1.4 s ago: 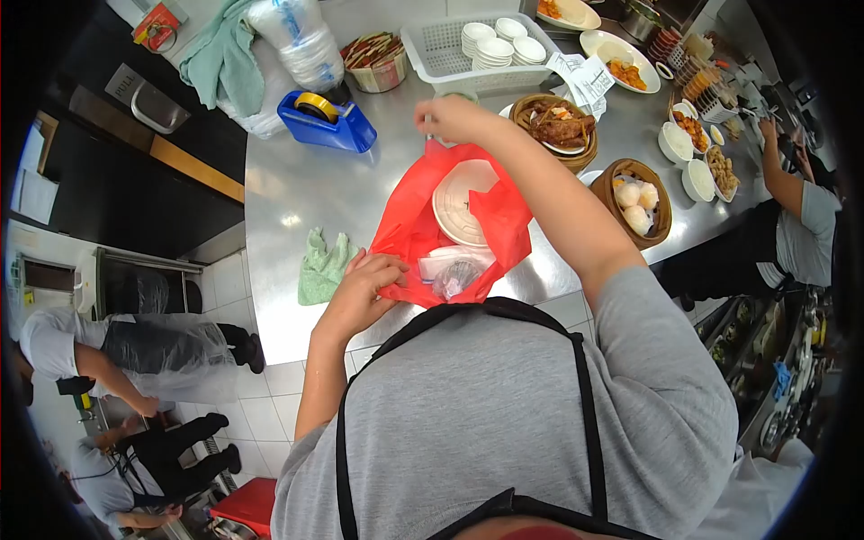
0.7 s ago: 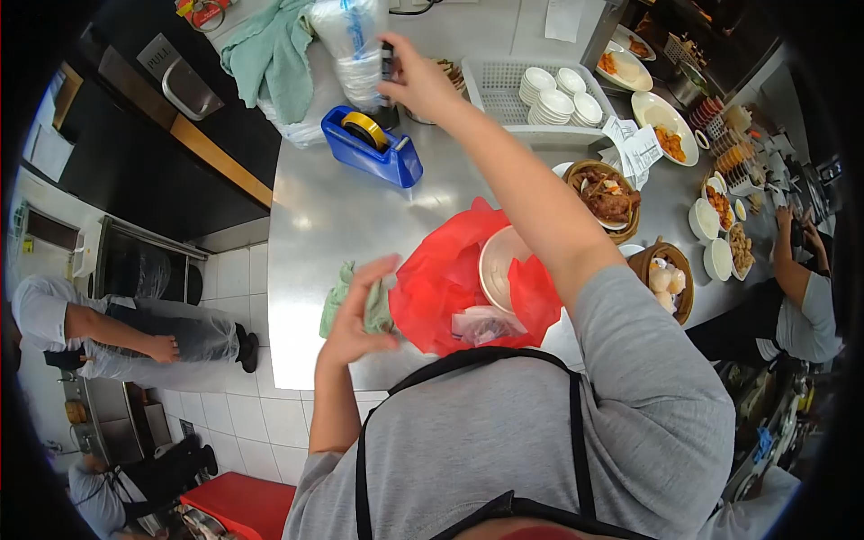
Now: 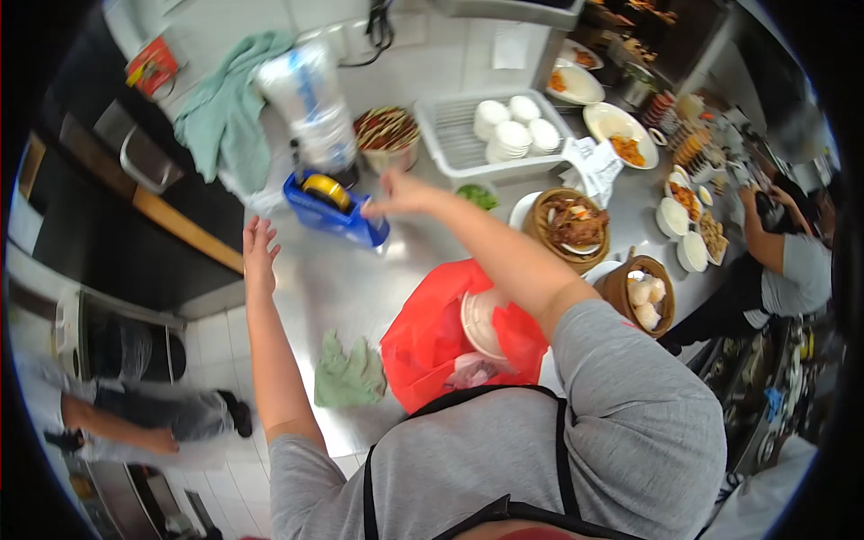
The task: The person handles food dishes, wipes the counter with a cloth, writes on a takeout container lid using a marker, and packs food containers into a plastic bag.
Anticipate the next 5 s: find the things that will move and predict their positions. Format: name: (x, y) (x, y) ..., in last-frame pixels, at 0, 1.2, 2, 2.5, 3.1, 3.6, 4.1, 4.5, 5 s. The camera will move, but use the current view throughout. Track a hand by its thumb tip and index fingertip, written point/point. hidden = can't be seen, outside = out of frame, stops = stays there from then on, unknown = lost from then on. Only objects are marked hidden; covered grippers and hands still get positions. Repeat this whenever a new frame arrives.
blue tape dispenser: (336, 209) (432, 172) (372, 125) (371, 123) (387, 109) (368, 126) (378, 131) stops
black marker pen: (296, 157) (409, 91) (346, 66) (344, 64) (357, 49) (344, 69) stops
small light green cloth: (348, 371) (348, 371) (348, 371) (348, 371) (348, 371) (348, 371) (348, 371) (366, 358) (330, 313)
clear plastic tub of green herbs: (475, 200) (475, 200) (475, 200) (475, 200) (475, 200) (475, 200) (475, 200) (475, 200) (457, 220)
left hand: (262, 221)/(259, 217) (387, 138)/(371, 120) (369, 228)/(354, 209) (367, 152)/(376, 152) (371, 152)/(376, 157) (369, 170)/(372, 174) (331, 291)/(315, 276) (350, 353)/(350, 332) (373, 291)/(352, 266)
right hand: (364, 213)/(382, 174) (453, 202)/(474, 173) (388, 137)/(408, 105) (388, 141)/(405, 111) (404, 122)/(421, 95) (379, 146)/(402, 115) (494, 195)/(501, 189) (498, 196)/(494, 192) (484, 203)/(477, 202)

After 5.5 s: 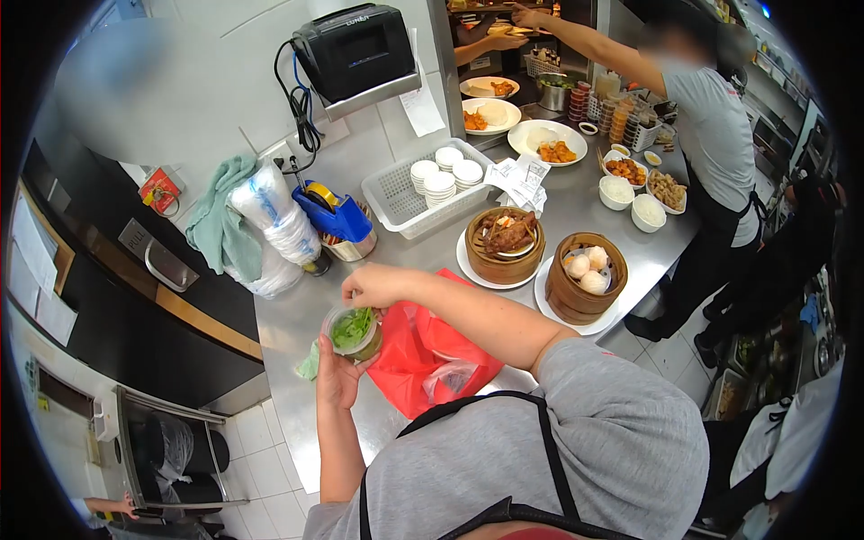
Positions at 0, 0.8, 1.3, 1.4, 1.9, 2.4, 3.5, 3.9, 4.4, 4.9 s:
clear plastic tub of green herbs: (354, 332) (305, 390) (312, 372) (316, 384) (465, 413) (640, 444) (686, 362) (693, 360) (752, 349) (788, 338)
left hand: (324, 334)/(340, 317) (290, 400)/(298, 388) (299, 386)/(301, 363) (303, 399)/(304, 372) (454, 434)/(454, 400) (639, 459)/(634, 424) (673, 369)/(674, 344) (686, 362)/(682, 330) (713, 334)/(704, 323) (742, 335)/(741, 329)
right hand: (356, 303)/(351, 303) (517, 343)/(511, 354) (515, 442)/(526, 433) (533, 445)/(545, 444) (595, 460)/(599, 459) (638, 496)/(639, 500) (689, 393)/(698, 335) (695, 380)/(691, 338) (746, 367)/(750, 330) (782, 349)/(789, 320)

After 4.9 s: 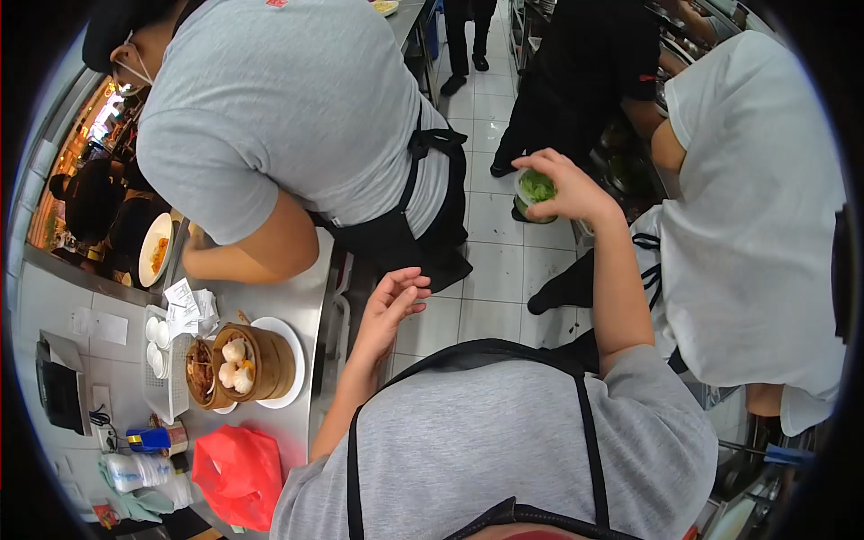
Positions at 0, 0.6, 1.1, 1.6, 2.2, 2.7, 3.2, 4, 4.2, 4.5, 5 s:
clear plastic tub of green herbs: (536, 189) (526, 124) (501, 98) (429, 74) (361, 70) (353, 63) (312, 61) (294, 71) (299, 60) stops
left hand: (414, 288)/(418, 271) (409, 213)/(410, 200) (462, 128)/(466, 124) (439, 96)/(442, 95) (406, 63)/(403, 67) (391, 65)/(387, 70) (361, 40)/(359, 45) (351, 42)/(349, 48) (350, 38)/(347, 43) (340, 24)/(337, 29) (351, 32)/(349, 38)
right hand: (536, 214)/(518, 164) (528, 134)/(511, 100) (505, 97)/(486, 75) (434, 69)/(417, 53) (363, 61)/(356, 44) (354, 54)/(354, 39) (320, 47)/(311, 38) (303, 54)/(295, 47) (317, 37)/(307, 35) (353, 1)/(347, 3) (326, 3)/(320, 2)

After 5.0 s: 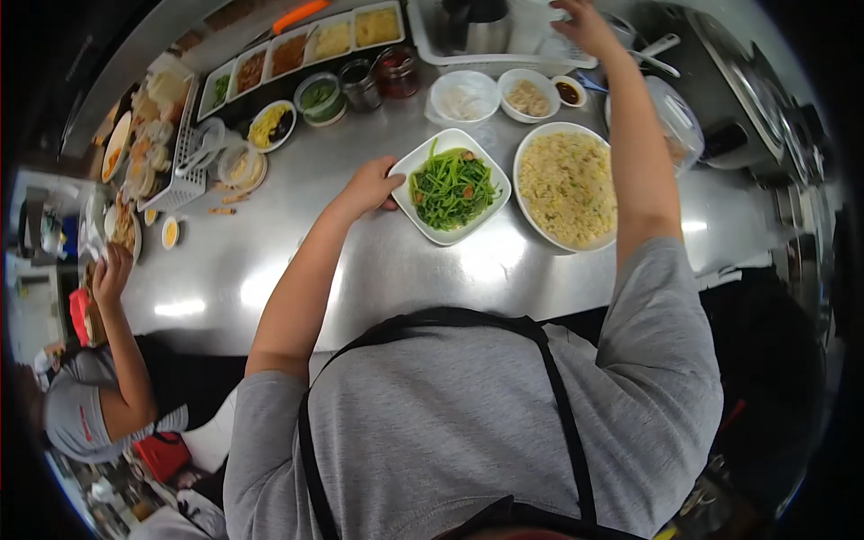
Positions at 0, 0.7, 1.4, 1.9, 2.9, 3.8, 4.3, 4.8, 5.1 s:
square white dish of stir-fried greens: (450, 186) (425, 192) (404, 195) (310, 211) (337, 203) (370, 199) (384, 202) (385, 211) (383, 217)
small round white bowl: hidden (531, 19) (510, 243) (412, 262) stops
white plastic rice paddle: (656, 47) (656, 47) (656, 47) (656, 47) (685, 38) (408, 209) (417, 216) (419, 222) (418, 225)
left hand: (406, 177)/(406, 170) (388, 219)/(393, 208) (372, 234)/(375, 219) (294, 262)/(294, 247) (313, 247)/(316, 228) (325, 236)/(327, 207) (333, 236)/(329, 206) (337, 243)/(328, 211) (331, 250)/(325, 218)
right hand: (553, 25)/(554, 7) (547, 6)/outside (537, 243)/(537, 238) (565, 56)/(555, 38) (718, 52)/(716, 51) (494, 183)/(475, 163) (506, 188)/(488, 171) stops

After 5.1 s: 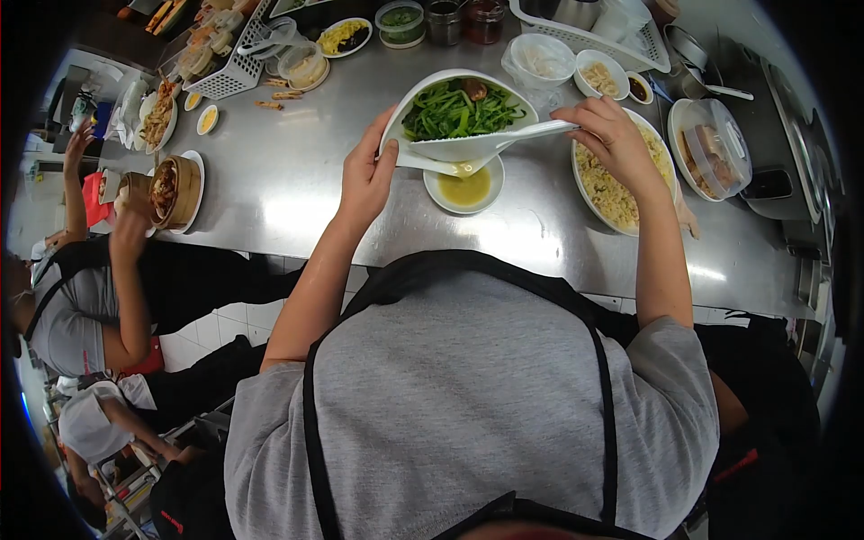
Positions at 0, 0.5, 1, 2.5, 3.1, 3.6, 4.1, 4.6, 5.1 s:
square white dish of stir-fried greens: (459, 119) (454, 114) (436, 124) (399, 116) (352, 139) (348, 146) (347, 145) (340, 152) (335, 152)
white plastic rice paddle: (483, 143) (480, 141) (509, 59) (724, 51) hidden hidden hidden hidden hidden
pale pink wiping cloth: (687, 217) (687, 217) (687, 217) (687, 217) (687, 217) (685, 228) (731, 170) (399, 72) (384, 77)
left hand: (393, 141)/(396, 112) (387, 139)/(390, 111) (379, 141)/(392, 132) (367, 164)/(364, 151) (346, 181)/(338, 172) (350, 183)/(343, 181) (318, 176)/(319, 180) (306, 179)/(303, 160) (289, 156)/(291, 148)
right hand: (577, 136)/(563, 116) (574, 133)/(559, 113) (592, 107)/(587, 81) (738, 99)/(741, 106) (724, 69)/(730, 69) (683, 210)/(688, 201) (765, 148)/(756, 132) (382, 48)/(383, 43) (331, 117)/(326, 115)

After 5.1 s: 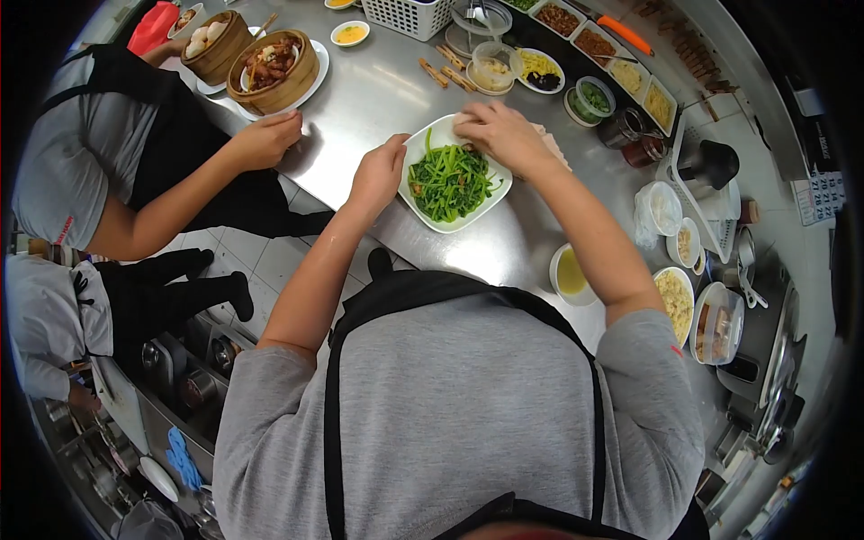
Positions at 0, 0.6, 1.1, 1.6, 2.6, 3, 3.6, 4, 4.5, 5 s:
square white dish of stir-fried greens: (452, 175) (449, 175) (446, 177) (443, 189) (462, 201) (444, 197) (444, 196) (419, 197) (419, 197) (433, 194)
pale pink wiping cloth: (547, 144) (542, 166) (531, 192) (522, 208) (520, 227) (538, 173) (514, 149) (475, 182) (473, 184) (503, 190)
left hand: (405, 148)/(407, 139) (401, 147)/(404, 141) (410, 201)/(402, 190) (401, 158)/(399, 169) (416, 216)/(416, 210) (398, 167)/(404, 157) (400, 163)/(407, 153) (373, 187)/(379, 176) (402, 232)/(402, 227) (384, 180)/(388, 187)
right hand: (472, 141)/(468, 135) (502, 193)/(501, 193) (490, 217)/(490, 215) (504, 188)/(504, 180) (465, 238)/(466, 236) (522, 135)/(520, 129) (487, 189)/(490, 183) (477, 219)/(477, 220) (463, 237)/(464, 231) (445, 245)/(454, 244)

